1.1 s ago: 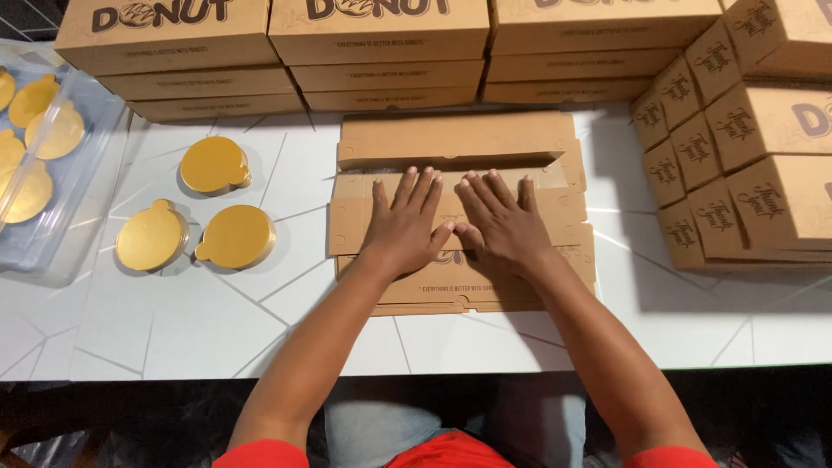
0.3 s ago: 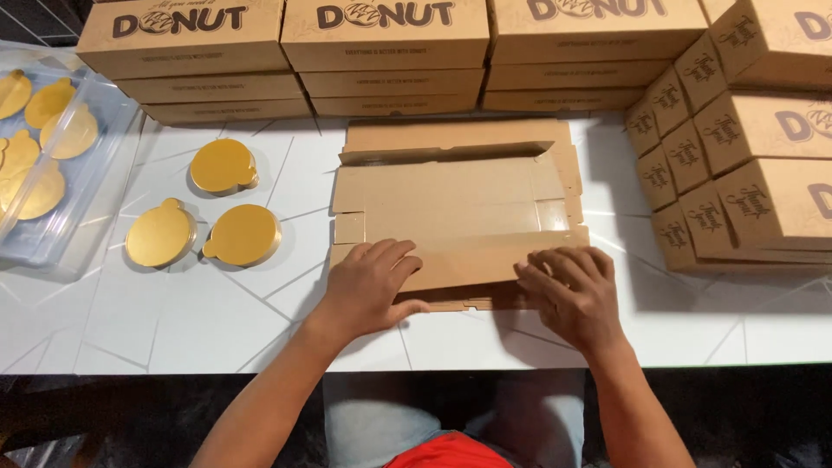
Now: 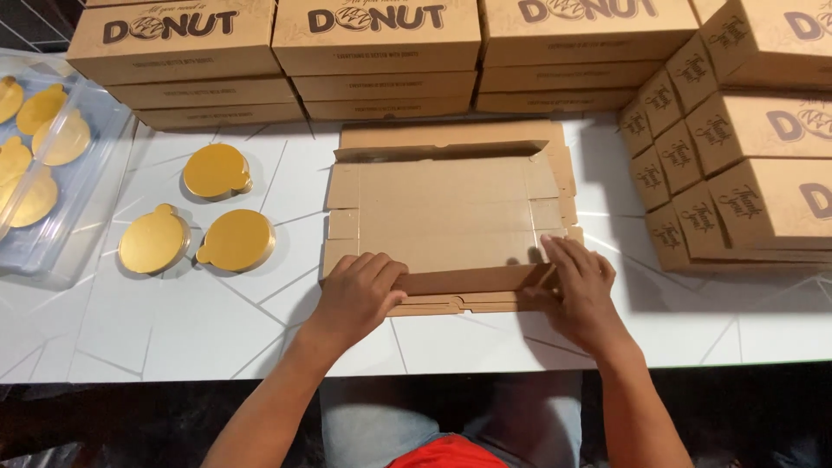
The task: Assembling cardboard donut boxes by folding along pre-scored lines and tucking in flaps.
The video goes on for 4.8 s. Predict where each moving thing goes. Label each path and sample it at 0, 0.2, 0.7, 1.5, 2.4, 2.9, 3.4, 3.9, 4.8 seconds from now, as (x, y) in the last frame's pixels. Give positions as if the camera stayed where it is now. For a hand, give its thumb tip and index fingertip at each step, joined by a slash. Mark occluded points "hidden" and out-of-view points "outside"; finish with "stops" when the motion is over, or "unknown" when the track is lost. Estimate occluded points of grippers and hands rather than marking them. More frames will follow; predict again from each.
flat brown cardboard donut box blank: (447, 216) (438, 204) stops
left hand: (403, 299)/(402, 273) (394, 280)/(395, 277) (479, 269)/(464, 220) (476, 275)/(472, 215) (477, 272)/(470, 216) (478, 271)/(471, 216) (477, 275)/(473, 218) (480, 279)/(475, 222) (449, 283)/(416, 237)
right hand: (534, 291)/(542, 241) (539, 264)/(528, 260) (531, 276)/(569, 247) (511, 286)/(513, 250) (520, 259)/(554, 217) (494, 252)/(496, 215) (503, 260)/(505, 227) stops

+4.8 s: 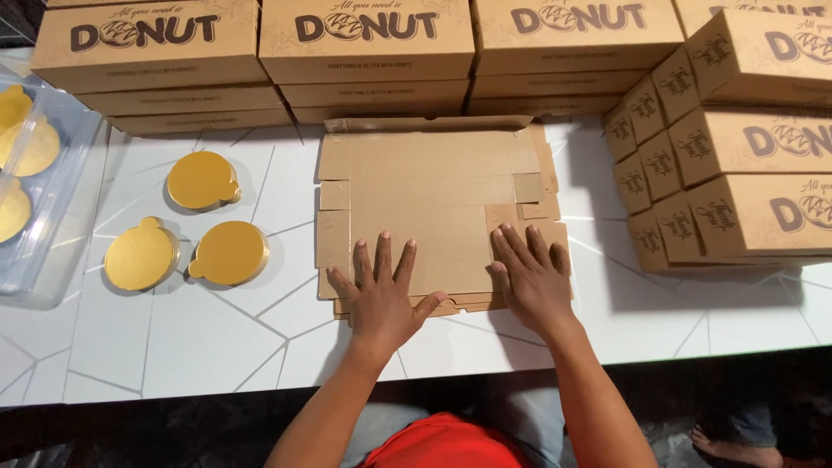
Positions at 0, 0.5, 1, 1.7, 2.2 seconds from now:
right hand: (494, 263)/(496, 235) (493, 263)/(498, 233) (492, 259)/(499, 230) (494, 230)/(530, 191) (484, 204)/(494, 177)

